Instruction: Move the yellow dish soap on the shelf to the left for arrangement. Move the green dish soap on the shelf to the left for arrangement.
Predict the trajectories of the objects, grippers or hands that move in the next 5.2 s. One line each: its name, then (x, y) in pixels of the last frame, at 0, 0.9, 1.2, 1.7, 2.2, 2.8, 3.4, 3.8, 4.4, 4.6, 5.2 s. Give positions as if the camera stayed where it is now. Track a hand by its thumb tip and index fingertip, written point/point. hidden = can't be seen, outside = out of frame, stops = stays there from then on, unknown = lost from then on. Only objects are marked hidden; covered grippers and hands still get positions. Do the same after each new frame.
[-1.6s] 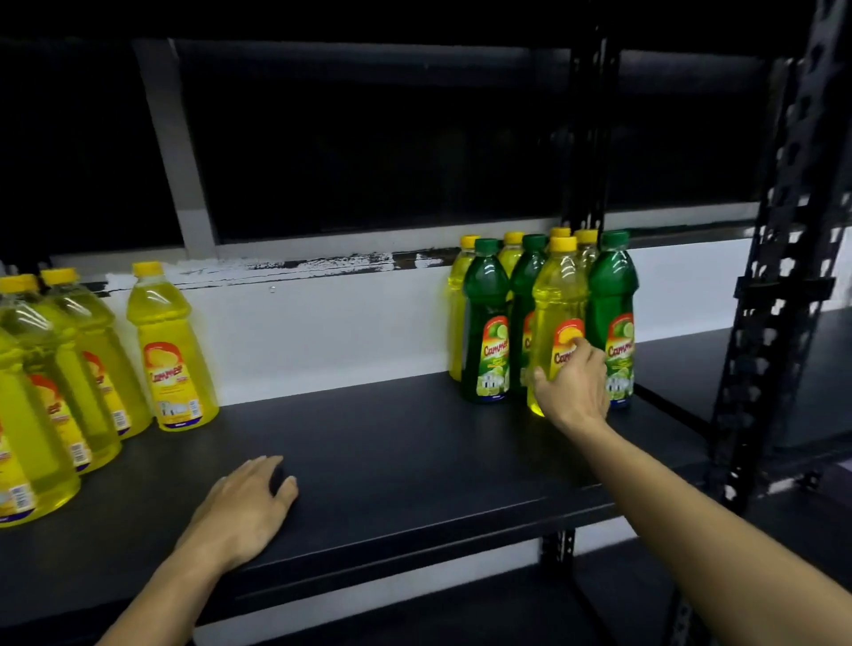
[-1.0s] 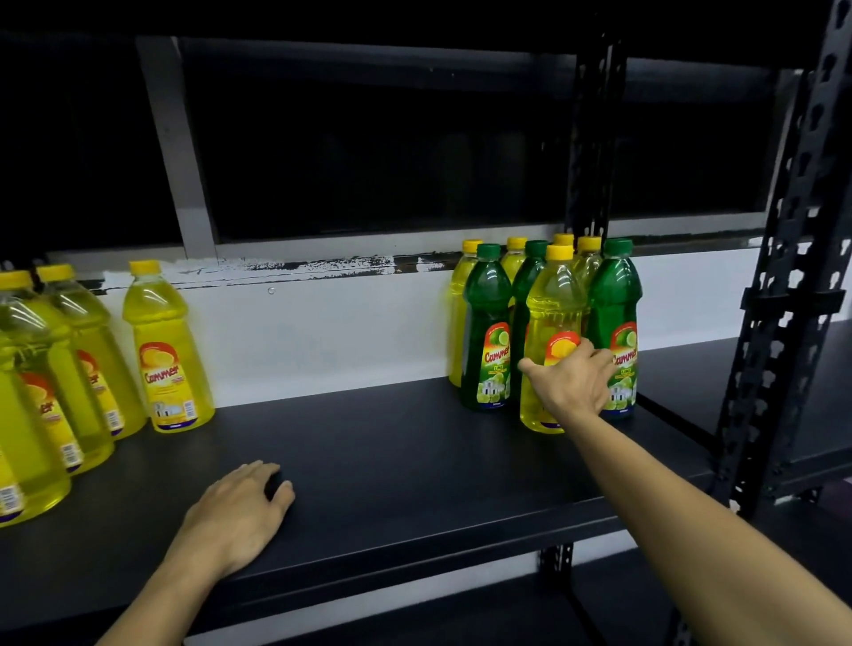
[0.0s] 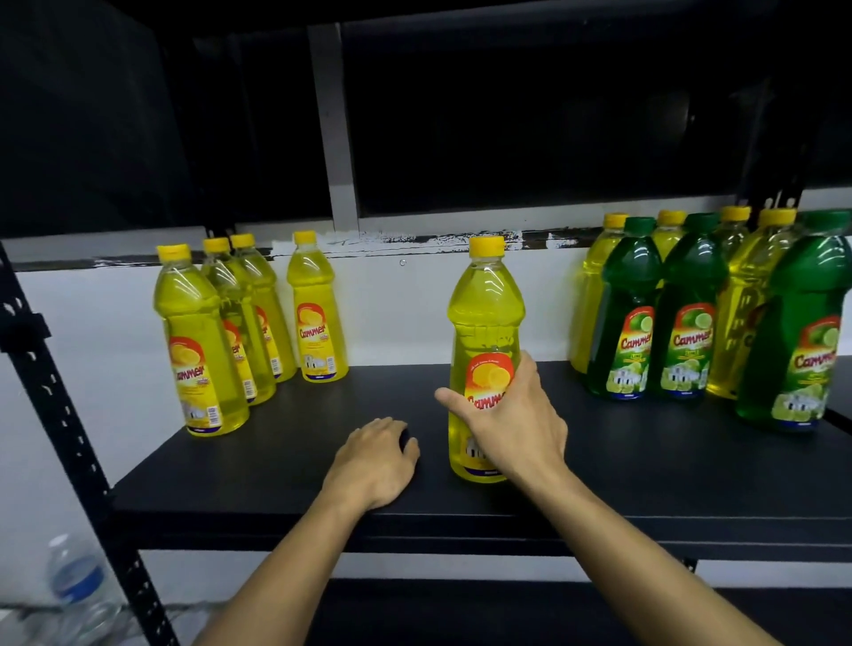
yellow dish soap bottle: (485, 360) (468, 357) (369, 350) (307, 328) (295, 321) stops
left hand: (415, 433)/(405, 419) (512, 435)/(426, 386) (412, 426)/(335, 380) (345, 388)/(283, 368) (331, 376)/(277, 368) (332, 373)/(276, 365) (335, 376)/(273, 367) (356, 412)/(300, 390) (486, 413)/(461, 393) (486, 412)/(466, 399) (487, 412)/(470, 403)
right hand: (440, 388)/(506, 357) (533, 436)/(536, 409) (472, 441)/(476, 414) (436, 431)/(449, 405) (436, 432)/(449, 405) (435, 430)/(447, 403) (436, 430)/(448, 405) (438, 431)/(452, 415) (575, 433)/(579, 423) (567, 430)/(572, 419) (600, 340)/(650, 319)

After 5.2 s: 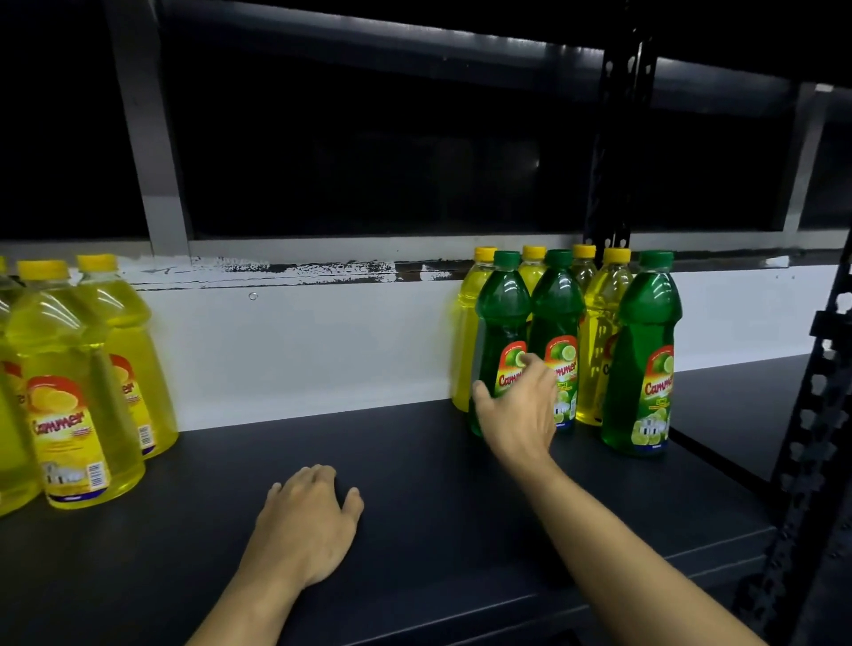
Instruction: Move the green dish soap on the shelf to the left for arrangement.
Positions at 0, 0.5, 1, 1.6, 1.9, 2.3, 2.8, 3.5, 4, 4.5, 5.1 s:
green dish soap bottle: (503, 341) (476, 349) (412, 338) stops
yellow dish soap bottle: (469, 329) (469, 329) (469, 329) (469, 329) (469, 329) (478, 332) (447, 373) (328, 425) (328, 425) (220, 435) outside
left hand: (356, 480)/(338, 469) (356, 478)/(337, 471) (358, 475)/(339, 469) (357, 475)/(339, 466) (356, 474)/(339, 466) (356, 476)/(340, 472) (349, 484)/(333, 480) (225, 546)/(221, 517) (401, 513)/(269, 453) (291, 536)/(169, 485) (83, 525)/outside
right hand: (478, 380)/(523, 355) (447, 394)/(507, 359) (387, 381)/(438, 348) (397, 364)/(441, 335) (450, 356)/(507, 333) (451, 368)/(509, 334) (406, 417)/(477, 378) (257, 502)/(362, 436) (413, 477)/(416, 452) (337, 507)/(353, 472) (302, 514)/(320, 477)

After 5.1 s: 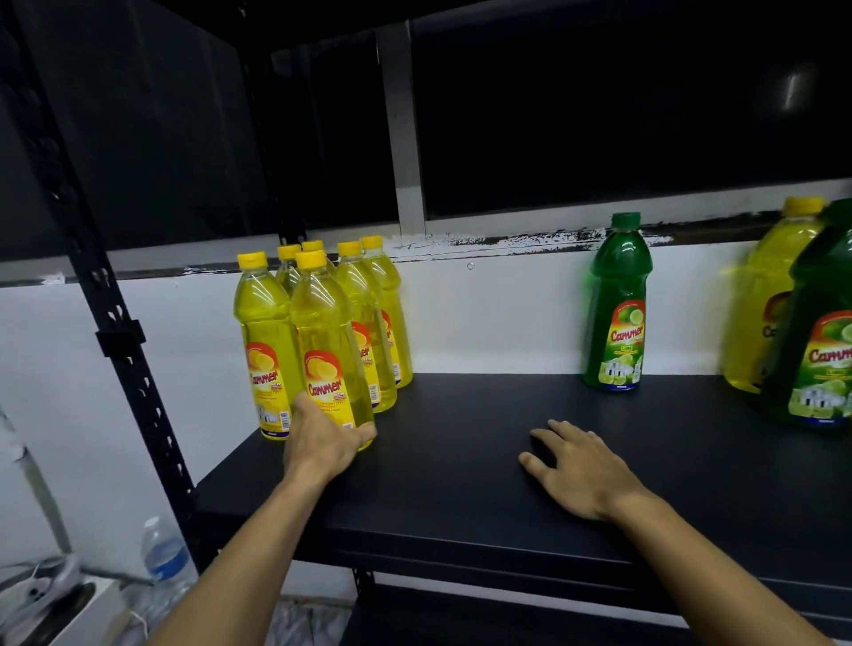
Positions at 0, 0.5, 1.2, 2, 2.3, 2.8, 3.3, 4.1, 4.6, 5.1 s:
green dish soap bottle: (619, 304) (619, 304) (619, 304) (619, 304) (619, 304) (619, 300) (605, 326) (551, 364) (551, 358) (446, 326)
left hand: (373, 422)/(314, 400) (374, 416)/(319, 400) (374, 412)/(322, 395) (457, 416)/(409, 387) (523, 427)/(492, 406) (523, 426)/(502, 416) (519, 426)/(500, 421) (457, 390)/(463, 388) (604, 444)/(506, 390) (485, 397)/(424, 365)
right hand: (522, 449)/(531, 424) (521, 449)/(529, 423) (521, 447)/(530, 421) (531, 444)/(536, 435) (606, 401)/(614, 398) (583, 345)/(646, 320) (564, 378)/(625, 357) (599, 384)/(585, 385) (595, 437)/(599, 418) (582, 443)/(591, 417)

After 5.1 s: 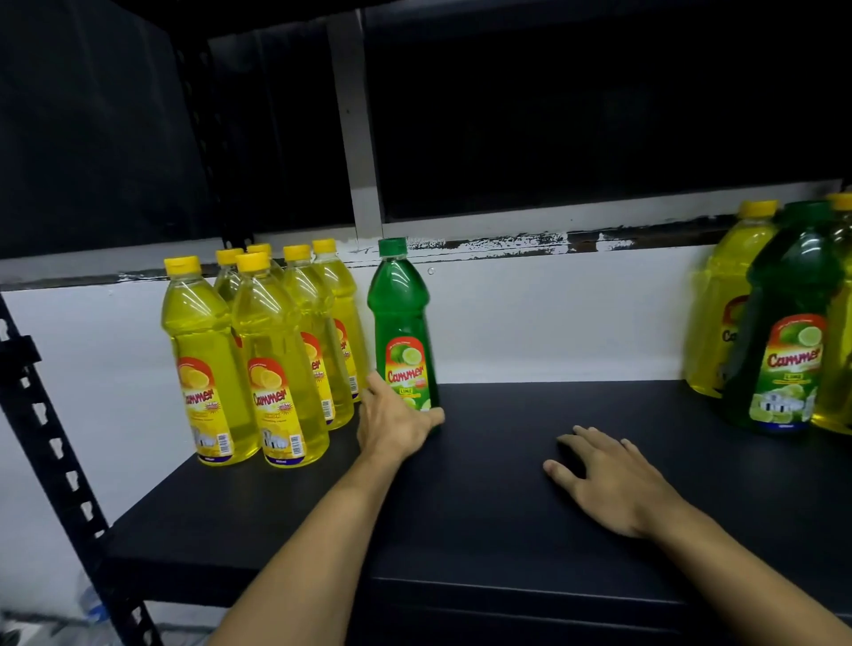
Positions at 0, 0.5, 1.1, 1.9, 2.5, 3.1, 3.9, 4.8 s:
green dish soap bottle: (403, 336) (395, 319) (395, 317) (403, 318) stops
green dish soap bottle: (787, 320) (787, 320) (787, 320) (787, 320) (787, 316) (705, 343) (540, 371) (446, 358)
left hand: (446, 410)/(381, 377) (429, 384)/(378, 363) (428, 377)/(378, 357) (435, 415)/(384, 389) (473, 436)/(455, 427) (476, 435)/(460, 431) (445, 409)/(455, 416) (491, 411)/(416, 367)
right hand: (546, 458)/(555, 429) (545, 452)/(553, 425) (545, 451)/(553, 424) (573, 431)/(581, 413) (734, 344)/(846, 330) (652, 374)/(749, 356) (593, 372)/(564, 353) (569, 445)/(575, 420)

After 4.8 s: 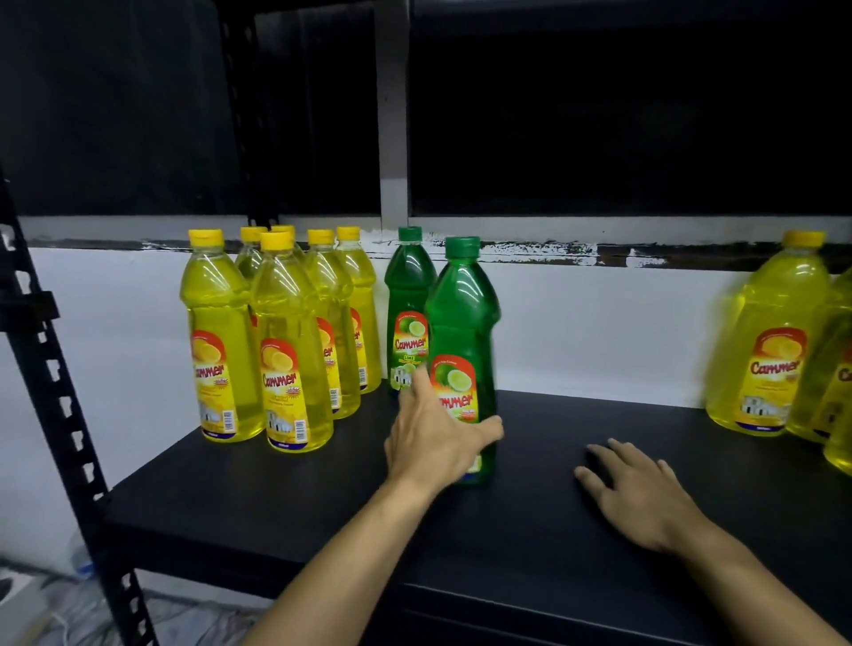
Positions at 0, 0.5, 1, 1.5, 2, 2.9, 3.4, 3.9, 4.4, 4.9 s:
green dish soap bottle: (462, 360) (395, 329) (393, 328) (392, 328) (399, 330) stops
green dish soap bottle: outside outside outside outside outside outside outside (687, 390) (536, 384) (528, 377)
left hand: (502, 418)/(429, 365) (430, 400)/(369, 360) (427, 399)/(369, 365) (427, 396)/(366, 364) (429, 418)/(358, 385) (613, 485)/(572, 448) (609, 490)/(575, 456) (493, 483)/(470, 453) (444, 436)/(444, 450) (574, 443)/(470, 377)
right hand: (579, 463)/(586, 437) (579, 462)/(585, 437) (578, 462)/(584, 438) (578, 461)/(585, 438) (575, 461)/(585, 439) outside (845, 464)/outside (606, 451)/(689, 426) (496, 490)/(544, 395) (595, 477)/(583, 446)

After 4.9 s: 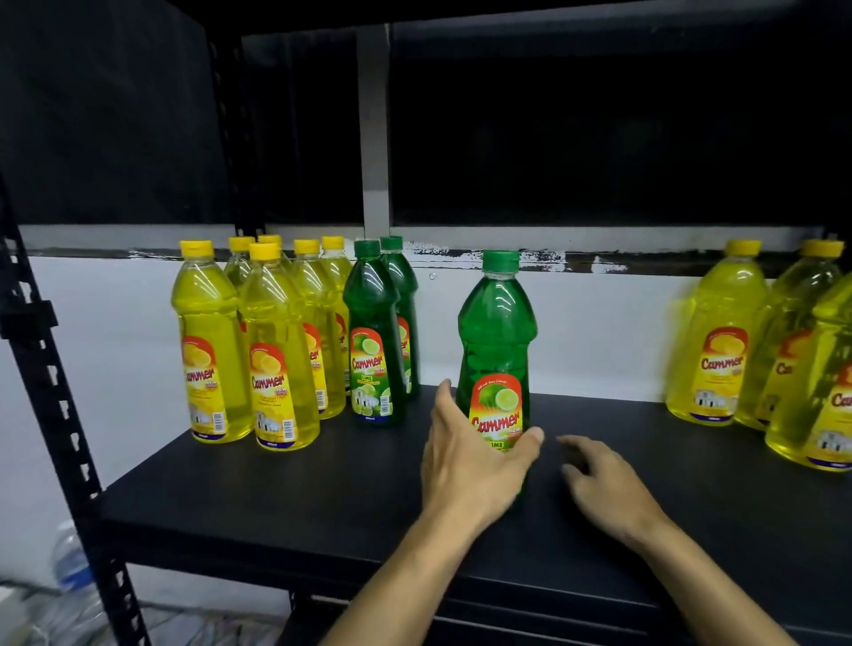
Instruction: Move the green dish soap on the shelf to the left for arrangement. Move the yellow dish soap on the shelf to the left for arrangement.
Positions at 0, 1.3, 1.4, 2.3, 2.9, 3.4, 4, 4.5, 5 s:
green dish soap bottle: (495, 373) (356, 350) stops
yellow dish soap bottle: (720, 334) (720, 334) (720, 334) (720, 334) (720, 334) (720, 334) (720, 334) (707, 339) (629, 373)
left hand: (539, 432)/(447, 375) (393, 428)/(327, 395) (391, 427)/(325, 394) (388, 421)/(318, 389) (393, 424)/(317, 390) (464, 432)/(432, 404) (493, 440)/(473, 419) (493, 440)/(476, 421) (490, 444)/(472, 436)
right hand: (561, 465)/(552, 437) (506, 463)/(516, 440) (506, 462)/(516, 440) (506, 462)/(516, 440) (506, 460)/(516, 439) (569, 448)/(576, 437) (677, 376)/(759, 364) (663, 375)/(745, 371) (581, 420)/(662, 406)

